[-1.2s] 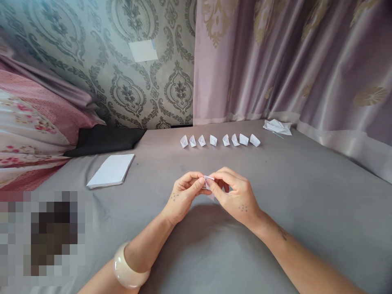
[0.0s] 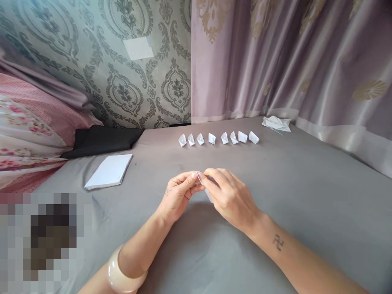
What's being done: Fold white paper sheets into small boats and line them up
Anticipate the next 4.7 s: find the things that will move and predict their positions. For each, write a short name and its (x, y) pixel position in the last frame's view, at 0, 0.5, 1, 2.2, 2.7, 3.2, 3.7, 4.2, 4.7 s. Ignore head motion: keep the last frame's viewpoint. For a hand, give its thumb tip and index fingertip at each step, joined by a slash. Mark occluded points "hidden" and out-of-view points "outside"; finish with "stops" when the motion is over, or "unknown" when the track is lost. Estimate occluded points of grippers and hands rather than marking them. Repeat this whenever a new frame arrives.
white folded paper: (205, 187) (203, 192) (206, 189) (204, 194) (205, 196) (208, 199) (208, 200) (208, 203) (205, 208)
left hand: (197, 175)/(202, 175) (195, 174)/(198, 175) (198, 176)/(200, 178) (199, 178)/(200, 182) (201, 179)/(201, 179) (202, 180)/(202, 180) (204, 180)/(204, 178) (203, 180)/(202, 185) (201, 178)/(194, 191)
right hand: (210, 184)/(199, 178) (210, 187)/(199, 180) (207, 182)/(203, 185) (208, 183)/(198, 176) (205, 180)/(202, 180) (204, 179)/(203, 179) (205, 178)/(203, 183) (201, 181)/(203, 190) (195, 187)/(207, 196)

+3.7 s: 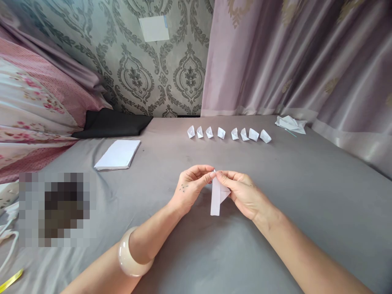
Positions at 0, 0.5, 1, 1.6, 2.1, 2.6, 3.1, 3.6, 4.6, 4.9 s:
white folded paper: (217, 194) (216, 196) (214, 200) (217, 203) (234, 191) (220, 172) (221, 178) (222, 178) (225, 188) (225, 188)
left hand: (216, 173)/(214, 171) (213, 173)/(211, 178) (211, 171)/(202, 182) (213, 172)/(205, 184) (219, 189)/(231, 184) (222, 181)/(222, 179) (216, 174)/(219, 172) (217, 175)/(221, 175) (220, 178)/(223, 180) (220, 178)/(222, 179)
right hand: (217, 171)/(213, 176) (211, 173)/(212, 183) (206, 179)/(215, 189) (207, 182)/(213, 190) (222, 181)/(226, 186) (232, 170)/(225, 169) (225, 180)/(221, 181) (231, 183)/(225, 181) (230, 183)/(222, 181) (231, 185)/(220, 180)

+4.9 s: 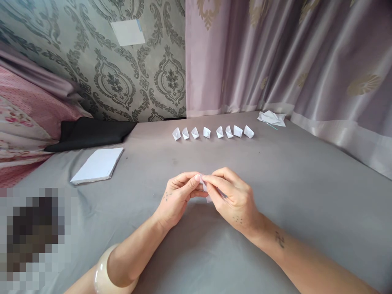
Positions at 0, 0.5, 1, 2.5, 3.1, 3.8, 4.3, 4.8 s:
white folded paper: (205, 187) (204, 190) (202, 190) (206, 195) (199, 197) (205, 196) (206, 201) (206, 205)
left hand: (200, 178)/(203, 178) (197, 174)/(201, 176) (195, 174)/(199, 176) (203, 179)/(201, 183) (197, 177)/(197, 181) (201, 178)/(198, 175) (200, 178)/(197, 185) (199, 177)/(191, 189)
right hand: (211, 183)/(199, 180) (211, 184)/(197, 179) (211, 189)/(197, 182) (204, 179)/(202, 189) (205, 185)/(194, 177) (203, 179)/(201, 176) (201, 181)/(199, 185) (196, 183)/(199, 190)

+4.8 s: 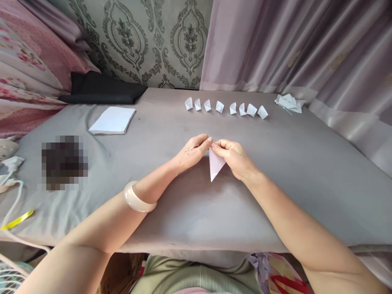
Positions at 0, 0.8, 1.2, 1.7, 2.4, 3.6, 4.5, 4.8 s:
white folded paper: (216, 163) (214, 162) (223, 149) (222, 147) (215, 142) (213, 155) (203, 165) (201, 164)
left hand: (213, 139)/(204, 149) (214, 136)/(204, 149) (220, 143)/(219, 150) (221, 151)/(223, 148) (208, 147)/(209, 145) (213, 149)/(214, 136) (218, 145)/(217, 150) (214, 142)/(211, 147)
right hand: (210, 144)/(211, 151) (211, 143)/(212, 154) (225, 132)/(224, 143) (224, 135)/(224, 146) (220, 146)/(218, 152) (221, 139)/(216, 143) (221, 139)/(215, 146) (213, 148)/(212, 152)

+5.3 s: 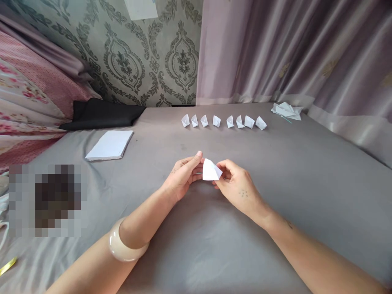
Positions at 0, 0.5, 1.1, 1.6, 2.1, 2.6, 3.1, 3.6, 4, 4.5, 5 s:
white folded paper: (211, 171) (209, 171) (211, 180) (215, 172) (214, 173) (214, 175) (214, 174) (217, 171) (212, 168) (207, 164) (206, 162)
left hand: (204, 153)/(209, 164) (208, 159)/(207, 164) (213, 164)/(213, 171) (214, 167)/(215, 172) (213, 169)/(210, 175) (214, 170)/(210, 178) (212, 169)/(211, 176) (214, 169)/(211, 175) (211, 165)/(206, 173) (200, 161)/(199, 162) (197, 167)/(206, 171)
right hand: (213, 175)/(213, 174) (217, 172)/(211, 169) (215, 171)/(207, 174) (218, 164)/(211, 166) (216, 166)/(209, 174) (211, 179)/(211, 182) (216, 169)/(213, 174) (211, 176)/(213, 179) (215, 165)/(213, 172) (213, 163)/(213, 161) (218, 172)/(205, 170)

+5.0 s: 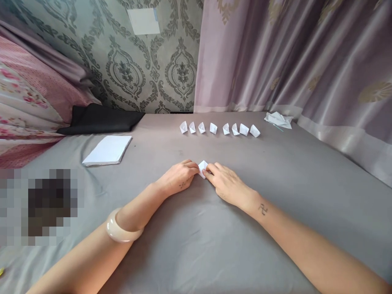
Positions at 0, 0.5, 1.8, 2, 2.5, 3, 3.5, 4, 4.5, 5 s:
left hand: (195, 173)/(203, 177) (207, 184)/(206, 175) (197, 170)/(198, 172) (196, 168)/(197, 172) (195, 166)/(196, 171) (197, 167)/(194, 171) (196, 166)/(197, 164) (197, 168)/(205, 172) (193, 167)/(195, 163) (196, 166)/(194, 164)
right hand: (215, 178)/(202, 176) (213, 173)/(202, 165) (212, 172)/(209, 174) (213, 169)/(210, 174) (212, 166)/(211, 173) (211, 167)/(213, 174) (211, 167)/(216, 173) (215, 166)/(206, 164) (203, 177)/(199, 169) (204, 175)/(199, 167)

